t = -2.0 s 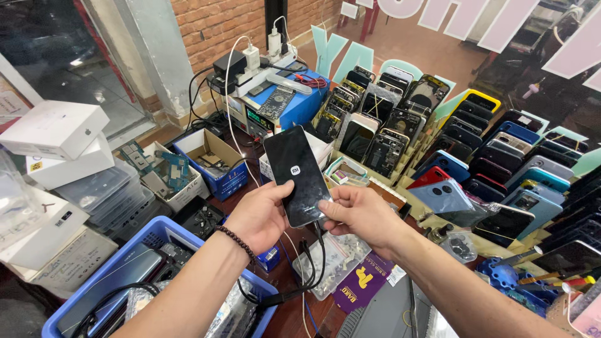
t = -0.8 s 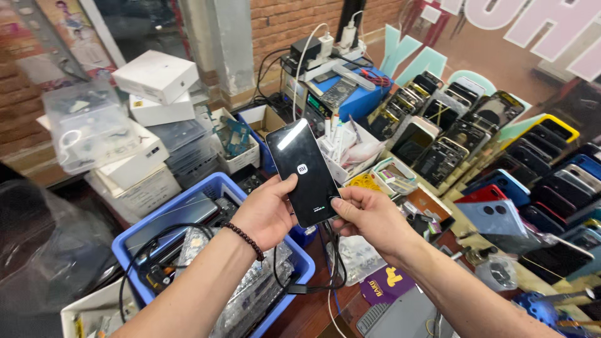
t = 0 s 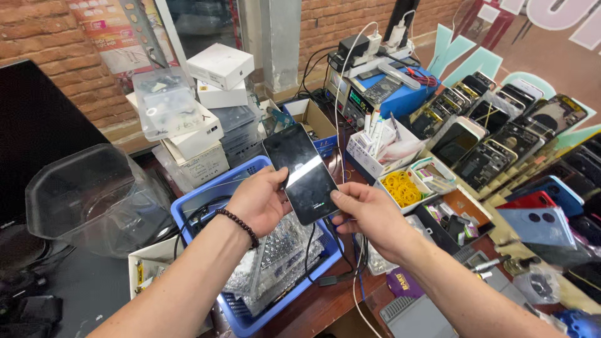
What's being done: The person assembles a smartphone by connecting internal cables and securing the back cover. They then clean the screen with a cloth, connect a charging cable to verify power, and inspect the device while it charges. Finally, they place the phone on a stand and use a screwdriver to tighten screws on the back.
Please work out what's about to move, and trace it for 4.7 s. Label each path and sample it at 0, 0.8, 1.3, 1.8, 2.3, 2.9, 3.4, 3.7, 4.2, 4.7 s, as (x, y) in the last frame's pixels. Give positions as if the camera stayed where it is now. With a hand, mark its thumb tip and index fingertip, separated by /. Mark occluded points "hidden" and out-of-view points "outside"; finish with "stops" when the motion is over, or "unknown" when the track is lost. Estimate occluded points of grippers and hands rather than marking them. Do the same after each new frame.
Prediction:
mint-green smartphone with exposed battery: (300, 175) (313, 176) (295, 165) (298, 150) (295, 146) (290, 147) (290, 147) (294, 146) (298, 147) (281, 141)
black charging cable: (343, 277) (328, 293) (326, 290) (324, 275) (320, 273) (315, 268) (315, 271) (316, 272) (317, 272) (322, 251)
left hand: (284, 168)/(288, 168) (298, 168)/(304, 162) (300, 155)/(302, 164) (299, 144)/(305, 148) (304, 152)/(303, 146) (291, 139)/(293, 145) (290, 139)/(294, 143) (301, 136)/(296, 141) (309, 140)/(304, 141) (285, 123)/(298, 141)
right hand: (333, 197)/(328, 202) (341, 202)/(335, 202) (307, 205)/(317, 187) (329, 180)/(315, 178) (327, 180)/(311, 178) (318, 176)/(307, 174) (318, 175)/(307, 173) (327, 168)/(308, 179) (326, 168)/(303, 180) (319, 191)/(325, 186)

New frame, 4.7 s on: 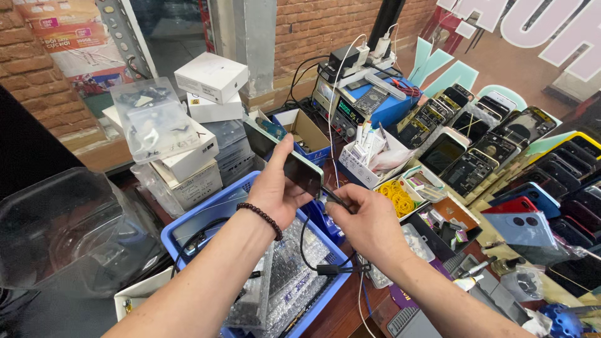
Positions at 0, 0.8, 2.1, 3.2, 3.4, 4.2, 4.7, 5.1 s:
mint-green smartphone with exposed battery: (284, 158) (286, 164) (289, 158) (300, 163) (302, 164) (305, 157) stops
black charging cable: (334, 269) (326, 272) (340, 281) (359, 274) (360, 277) (362, 272) stops
left hand: (289, 139)/(300, 157) (276, 136)/(300, 159) (299, 139)/(308, 160) (293, 174)/(300, 170) (293, 173)/(301, 169) (293, 166)/(302, 162) stops
right hand: (327, 208)/(331, 202) (332, 201)/(336, 190) (332, 193)/(336, 197) (335, 191)/(331, 191) (334, 192)/(330, 193) (330, 212)/(334, 177) (333, 207)/(334, 179) (333, 214)/(334, 181)

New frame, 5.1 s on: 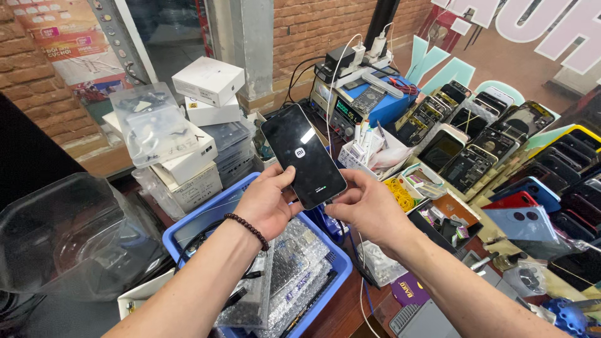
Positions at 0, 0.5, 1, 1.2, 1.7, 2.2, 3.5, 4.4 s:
mint-green smartphone with exposed battery: (302, 157) (304, 158) (302, 167) (297, 170) (315, 166) (320, 173) (330, 184) (331, 177)
black charging cable: (357, 266) (358, 268) (359, 280) (356, 290) (351, 297) (348, 297) (349, 300) (361, 292)
left hand: (291, 166)/(299, 162) (292, 167)/(300, 162) (298, 167)/(305, 170) (313, 173)/(301, 169) (331, 182)/(328, 171) (333, 176)/(331, 175) (304, 166)/(314, 157) (322, 142)/(321, 141)
right hand: (328, 212)/(329, 180) (326, 212)/(328, 180) (328, 194)/(326, 186) (322, 207)/(322, 196) (315, 210)/(316, 177) (315, 217)/(313, 197) (333, 200)/(316, 199) (325, 215)/(326, 192)

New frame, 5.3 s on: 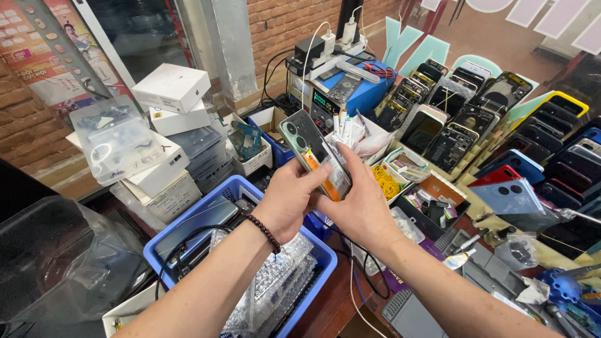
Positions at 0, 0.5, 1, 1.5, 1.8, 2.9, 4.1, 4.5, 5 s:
mint-green smartphone with exposed battery: (316, 157) (334, 156) (336, 159) (328, 166) (320, 171) (319, 161) (311, 160) stops
black charging cable: (368, 277) (353, 273) (363, 275) (341, 290) (333, 273) (331, 251) (332, 252) (333, 253) (339, 260)
left hand: (324, 163)/(331, 158) (328, 157)/(331, 153) (327, 162)/(331, 155) (315, 160)/(323, 158) (305, 159)/(314, 165) (303, 144)/(310, 153) (298, 152)/(305, 154) (303, 153)/(308, 154) (289, 133)/(291, 139)
right hand: (318, 196)/(344, 142) (359, 173)/(350, 167) (362, 168)/(349, 171) (350, 169)/(338, 170) (340, 172)/(331, 179) (331, 157)/(322, 162) (324, 155)/(317, 160) (327, 156)/(318, 160) (325, 163)/(316, 166)

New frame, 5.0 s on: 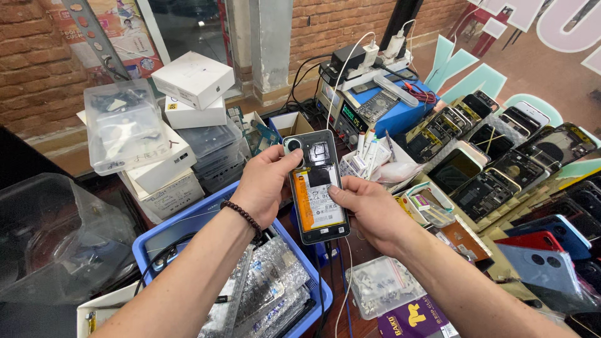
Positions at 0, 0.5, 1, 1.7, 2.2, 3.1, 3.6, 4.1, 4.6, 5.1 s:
mint-green smartphone with exposed battery: (316, 187) (329, 166) (327, 164) (326, 161) (340, 168) (279, 155) (304, 152) (302, 152) (307, 149) (323, 166)
black charging cable: (325, 300) (334, 298) (331, 296) (328, 298) (333, 306) (347, 282) (351, 279) (352, 284) stops
left hand: (298, 150)/(300, 157) (316, 174)/(323, 176) (317, 184)/(323, 183) (320, 196)/(322, 179) (341, 214)/(343, 196) (282, 142)/(286, 157) (298, 144)/(299, 158) (316, 153)/(309, 157) (321, 156)/(317, 159) (332, 168)/(322, 159)
right hand: (332, 189)/(322, 189) (347, 165)/(337, 168) (338, 191)/(330, 191) (339, 191)/(329, 184) (332, 184)/(329, 181) (325, 188)/(320, 189) (335, 184)/(329, 177) (327, 198)/(323, 182) (329, 188)/(314, 185) (334, 193)/(317, 185)

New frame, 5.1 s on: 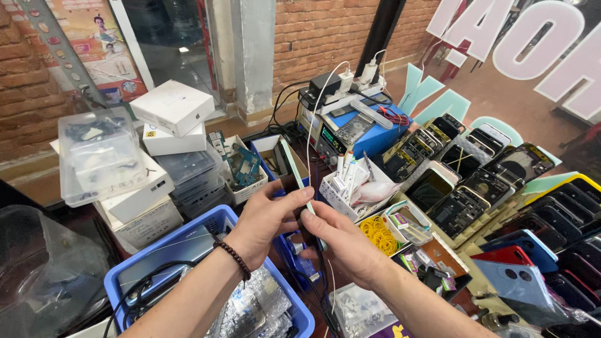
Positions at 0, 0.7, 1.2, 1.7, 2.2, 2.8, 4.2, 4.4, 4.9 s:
mint-green smartphone with exposed battery: (299, 188) (317, 193) (318, 194) (313, 192) (313, 191) (313, 194) (313, 197) (312, 196) (321, 198)
black charging cable: (327, 305) (344, 291) (342, 292) (336, 295) (334, 295) (336, 297) (336, 296) (335, 296) (340, 300)
left hand: (306, 190)/(298, 181) (316, 181)/(316, 192) (318, 184)/(316, 193) (315, 182)/(313, 185) (313, 182)/(312, 188) (309, 177)/(310, 185) (312, 183)/(310, 191) (310, 184)/(309, 190) (317, 188)/(319, 190)
right hand: (308, 214)/(294, 206) (322, 226)/(316, 210) (321, 226)/(318, 208) (317, 226)/(313, 205) (315, 225)/(312, 205) (314, 228)/(312, 207) (315, 229)/(313, 210) (314, 227)/(311, 210) (323, 224)/(309, 212)

